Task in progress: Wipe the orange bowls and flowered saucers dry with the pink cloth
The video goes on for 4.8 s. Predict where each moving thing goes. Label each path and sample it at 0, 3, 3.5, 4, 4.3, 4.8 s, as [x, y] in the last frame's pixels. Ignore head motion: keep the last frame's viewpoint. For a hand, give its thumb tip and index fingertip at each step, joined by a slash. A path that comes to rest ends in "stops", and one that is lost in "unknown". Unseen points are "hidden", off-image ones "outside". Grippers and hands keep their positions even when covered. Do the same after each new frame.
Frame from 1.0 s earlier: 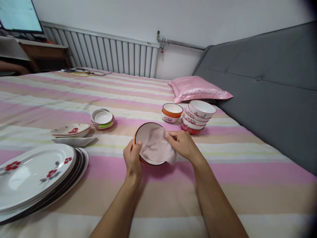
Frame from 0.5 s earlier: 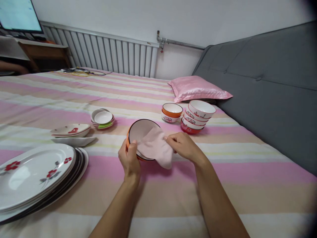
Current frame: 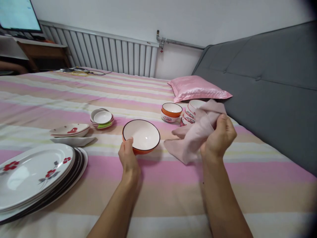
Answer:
orange bowl with white inside: [141, 137] [155, 147] stops
pink cloth: [196, 134] [180, 161] [180, 161] [180, 161] [180, 161] [178, 155]
right hand: [223, 115]/[215, 127] [159, 151]/[156, 149] [161, 151]/[157, 148] [165, 149]/[158, 146] [164, 141]/[162, 137] [165, 143]/[172, 139]

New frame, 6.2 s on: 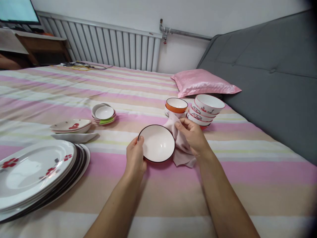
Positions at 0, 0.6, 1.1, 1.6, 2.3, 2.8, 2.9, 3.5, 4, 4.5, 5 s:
orange bowl with white inside: [157, 143] [160, 148] [164, 151] [165, 153] [165, 149] [163, 147] [162, 145] [157, 144] [158, 144] [162, 143] [161, 143]
pink cloth: [181, 141] [174, 149] [175, 150] [180, 156] [179, 151] [179, 152] [179, 152] [177, 150] [181, 152] [184, 135] [177, 142]
left hand: [145, 136]/[146, 136] [154, 139]/[153, 133] [150, 148]/[157, 133] [152, 150]/[162, 134] [158, 151]/[150, 150] [146, 150]/[148, 141] [145, 147]/[146, 137] [143, 149]/[144, 146] [144, 149]/[145, 145] [145, 145]/[147, 136] [148, 146]/[149, 134]
right hand: [175, 123]/[174, 125] [165, 141]/[168, 135] [170, 136]/[167, 136] [168, 137]/[162, 137] [171, 139]/[168, 142] [172, 137]/[168, 137] [172, 136]/[167, 136] [171, 145]/[173, 138] [173, 143]/[166, 142] [191, 116]/[190, 113] [180, 121]/[181, 123]

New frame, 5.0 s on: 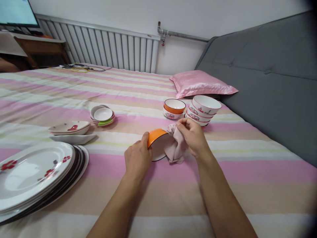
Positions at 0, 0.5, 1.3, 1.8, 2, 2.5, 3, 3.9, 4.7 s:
orange bowl with white inside: [159, 144] [161, 144] [159, 146] [158, 146] [159, 146] [165, 144] [165, 148] [170, 147] [164, 147]
pink cloth: [175, 143] [185, 140] [168, 143] [163, 141] [171, 149] [180, 149] [177, 151] [185, 147] [176, 152]
left hand: [146, 147]/[147, 135] [146, 147]/[148, 134] [148, 148]/[151, 134] [148, 147]/[150, 137] [148, 148]/[151, 133] [169, 153]/[151, 132] [175, 160]/[157, 143] [170, 170]/[163, 139] [172, 156]/[156, 132]
right hand: [177, 122]/[178, 124] [193, 119]/[198, 116] [164, 133]/[157, 125] [154, 141]/[147, 136] [162, 131]/[154, 133] [172, 130]/[167, 132] [167, 134]/[158, 137] [174, 130]/[169, 132] [164, 132]/[155, 136]

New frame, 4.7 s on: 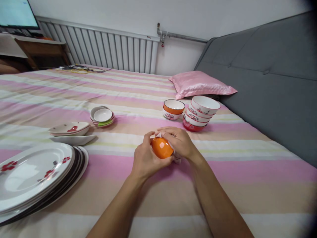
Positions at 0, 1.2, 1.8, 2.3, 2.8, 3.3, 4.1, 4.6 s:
pink cloth: [175, 152] [175, 154] [177, 152] [179, 150] [164, 140] [176, 144] [160, 139] [159, 140]
left hand: [171, 156]/[155, 133] [169, 156]/[159, 142] [172, 157]/[159, 138] [167, 157]/[159, 138] [165, 154]/[157, 141] [170, 163]/[155, 134] [163, 152]/[155, 141] [165, 154]/[156, 141]
right hand: [163, 133]/[154, 136] [163, 131]/[156, 133] [164, 131]/[157, 133] [171, 127]/[165, 128] [156, 137]/[148, 136] [172, 130]/[162, 126] [151, 139]/[149, 138] [155, 141]/[149, 140]

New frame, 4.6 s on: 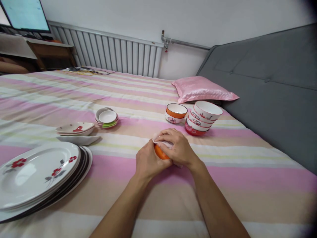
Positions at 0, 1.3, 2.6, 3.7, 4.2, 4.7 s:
orange bowl with white inside: [161, 150] [159, 149] [155, 148] [167, 142] [160, 131] [152, 126]
pink cloth: [164, 143] [162, 141] [174, 146] [178, 151] [168, 155] [160, 163]
left hand: [168, 156]/[160, 144] [165, 155]/[157, 145] [160, 148]/[154, 137] [166, 150]/[160, 135] [161, 143]/[151, 136] [160, 139]/[143, 128]
right hand: [160, 143]/[154, 142] [159, 140]/[153, 139] [153, 144]/[147, 137] [186, 120]/[170, 125] [180, 128]/[162, 126] [170, 128]/[145, 131]

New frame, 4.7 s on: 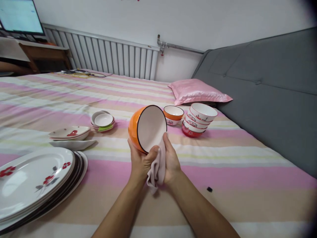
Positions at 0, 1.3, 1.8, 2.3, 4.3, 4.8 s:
orange bowl with white inside: [148, 130] [164, 152] [150, 140] [146, 141] [152, 146] [140, 141]
pink cloth: [157, 167] [180, 163] [158, 164] [154, 169] [166, 166] [152, 167]
left hand: [157, 143]/[140, 132] [157, 152]/[159, 148] [144, 146]/[143, 135] [139, 149]/[131, 137] [142, 144]/[145, 139] [130, 143]/[139, 134]
right hand: [166, 131]/[142, 135] [167, 134]/[164, 130] [159, 134]/[159, 131] [150, 141]/[148, 139] [161, 135]/[162, 124] [150, 141]/[154, 132]

